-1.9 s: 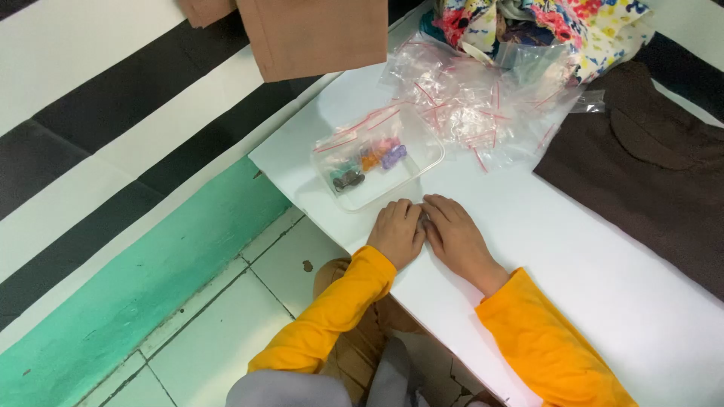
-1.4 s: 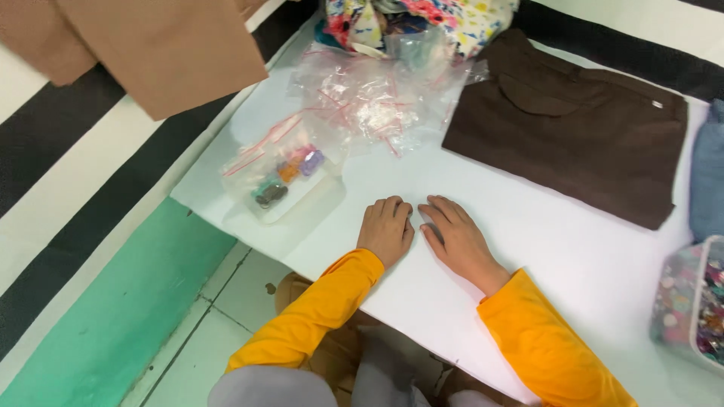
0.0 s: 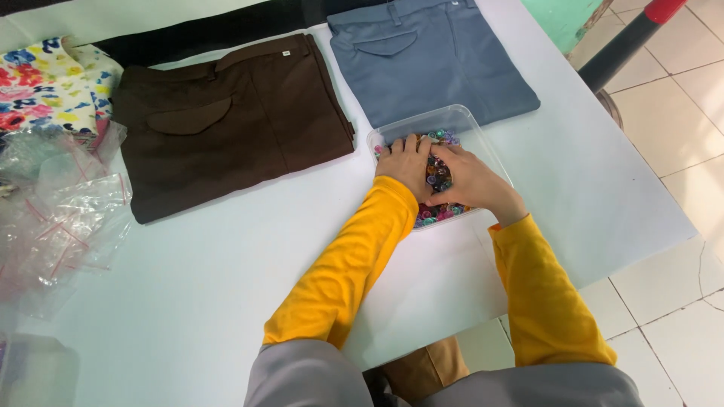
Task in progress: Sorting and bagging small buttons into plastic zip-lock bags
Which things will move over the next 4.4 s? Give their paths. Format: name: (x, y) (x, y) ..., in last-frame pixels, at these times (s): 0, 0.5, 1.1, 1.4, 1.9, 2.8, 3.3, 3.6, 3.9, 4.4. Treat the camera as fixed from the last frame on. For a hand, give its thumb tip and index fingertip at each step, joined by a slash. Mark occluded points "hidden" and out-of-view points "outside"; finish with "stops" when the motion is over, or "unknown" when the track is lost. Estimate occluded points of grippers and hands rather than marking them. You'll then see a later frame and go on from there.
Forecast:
left hand: (429, 196)/(427, 140) (412, 172)/(422, 149) (427, 149)/(425, 131) (420, 154)/(425, 138) (413, 164)/(427, 143) (426, 158)/(427, 151) (418, 162)/(422, 144) stops
right hand: (419, 206)/(422, 148) (431, 164)/(428, 150) (442, 161)/(434, 139) (439, 164)/(433, 138) (442, 164)/(430, 143) (433, 151)/(423, 147) (441, 165)/(429, 138) (437, 162)/(424, 148) (438, 161)/(431, 158) (442, 149)/(432, 143)

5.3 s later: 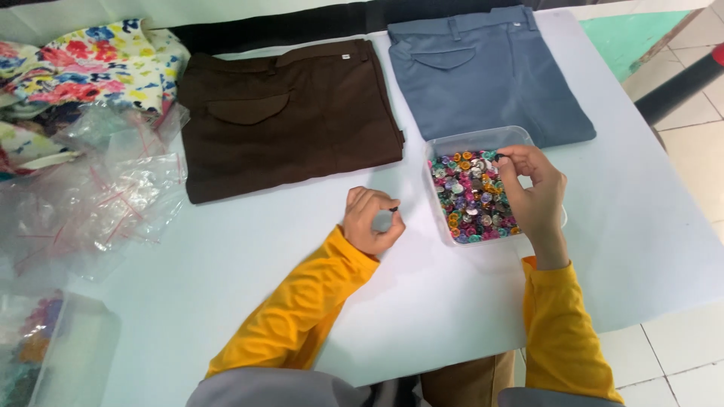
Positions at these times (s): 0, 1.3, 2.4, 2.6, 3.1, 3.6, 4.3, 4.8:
small black button: (394, 209) (332, 207) (325, 205) stops
small black button: (499, 156) (357, 205) stops
left hand: (395, 211)/(396, 208) (324, 215)/(323, 204) (463, 191)/(481, 159) (464, 213)/(469, 172) (461, 193)/(468, 177) (475, 159)/(478, 149) (466, 215)/(472, 197) (471, 200)/(474, 186)
right hand: (504, 159)/(500, 155) (350, 210)/(345, 199) (478, 176)/(486, 149) (466, 206)/(478, 159) (487, 193)/(486, 162) (514, 166)/(504, 160) (523, 170)/(504, 160) (492, 186)/(488, 173)

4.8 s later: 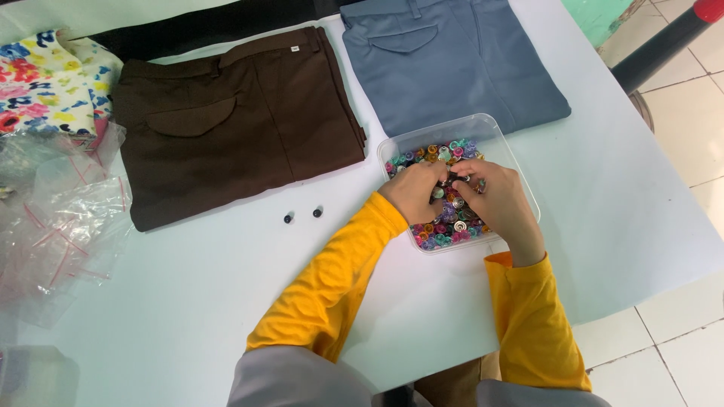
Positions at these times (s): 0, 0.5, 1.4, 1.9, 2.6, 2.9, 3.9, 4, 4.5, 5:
small black button: hidden hidden (446, 187) (404, 194) (230, 224) (221, 232) (229, 234) stops
small black button: hidden (465, 168) (468, 163) (461, 180) (285, 248) (248, 224) (254, 228) (254, 229) (261, 227) (258, 221)
left hand: (439, 199)/(441, 183) (446, 190)/(448, 177) (446, 198)/(449, 177) (410, 196)/(415, 194) (223, 232)/(224, 223) (215, 237)/(211, 219) (223, 243)/(222, 230) (224, 244)/(223, 230) (240, 242)/(234, 226) (241, 238)/(238, 224)
right hand: (458, 184)/(453, 169) (475, 173)/(459, 163) (467, 169)/(466, 157) (469, 189)/(461, 180) (272, 256)/(264, 250) (227, 230)/(225, 223) (234, 237)/(231, 229) (235, 237)/(228, 228) (257, 229)/(255, 220) (272, 227)/(261, 209)

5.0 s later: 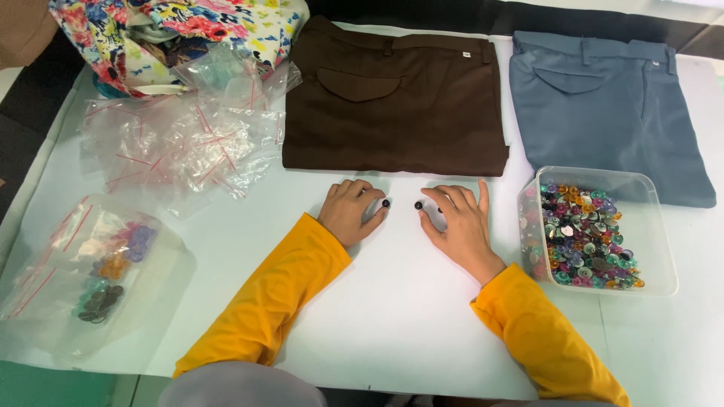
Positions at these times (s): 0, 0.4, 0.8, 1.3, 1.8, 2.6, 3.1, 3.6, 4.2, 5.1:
left hand: (382, 210)/(382, 196) (409, 245)/(415, 232) (570, 262)/(582, 250) (557, 218)/(562, 213) (569, 221)/(569, 224) (606, 206)/(619, 203) (596, 222)/(625, 201) (569, 226)/(596, 209) (552, 232)/(552, 230) (582, 234)/(594, 230)
right hand: (422, 211)/(423, 191) (441, 243)/(441, 225) (631, 229)/(631, 217) (588, 245)/(594, 205) (614, 236)/(607, 217) (602, 238)/(596, 229) (634, 225)/(628, 213) (633, 225)/(628, 214) (635, 227)/(626, 216) (643, 231)/(644, 219)

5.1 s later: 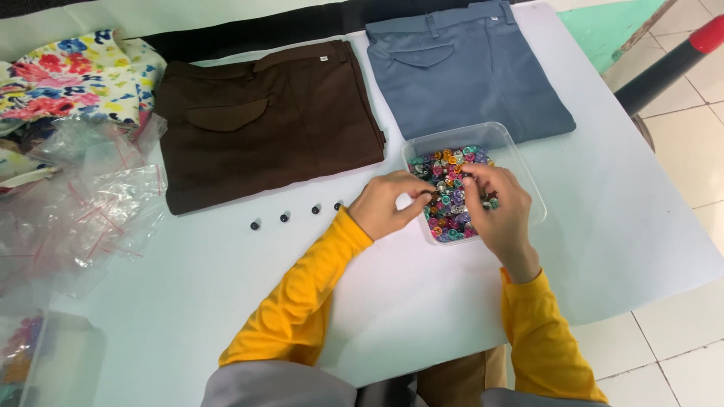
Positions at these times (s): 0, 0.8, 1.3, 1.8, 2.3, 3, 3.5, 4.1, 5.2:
small black button: (434, 194) (314, 234) stops
small black button: (466, 174) (342, 224) stops
left hand: (427, 197)/(436, 191) (311, 239)/(311, 232) (313, 241)/(311, 224) (370, 267)/(376, 257) (435, 195)/(436, 176) (439, 186)/(451, 163) (452, 191)/(455, 164) (440, 190)/(439, 184) (453, 199)/(450, 185)
right hand: (468, 179)/(464, 168) (332, 226)/(328, 222) (329, 229)/(324, 217) (386, 230)/(383, 235) (466, 180)/(459, 165) (485, 179)/(468, 153) (490, 170)/(476, 152) (456, 203)/(451, 167) (483, 172)/(469, 150)

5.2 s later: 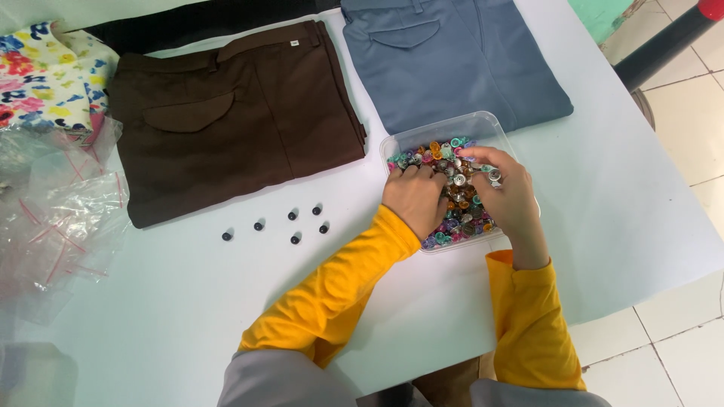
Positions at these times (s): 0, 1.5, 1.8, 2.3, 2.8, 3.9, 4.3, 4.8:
small black button: hidden hidden hidden hidden hidden (456, 181) (465, 172) (398, 242)
left hand: (445, 200)/(442, 186) (446, 200)/(452, 186) (443, 201)/(438, 189) (452, 171)/(454, 166) (449, 172)/(459, 132) (450, 191)/(446, 187) (464, 173)/(455, 169) (401, 245)/(407, 238)
right hand: (476, 175)/(460, 151) (499, 179)/(486, 172) (488, 191)/(480, 177) (477, 186)/(464, 163) (477, 180)/(476, 167) (460, 190)/(458, 181) (462, 174)/(465, 167) (411, 246)/(411, 249)

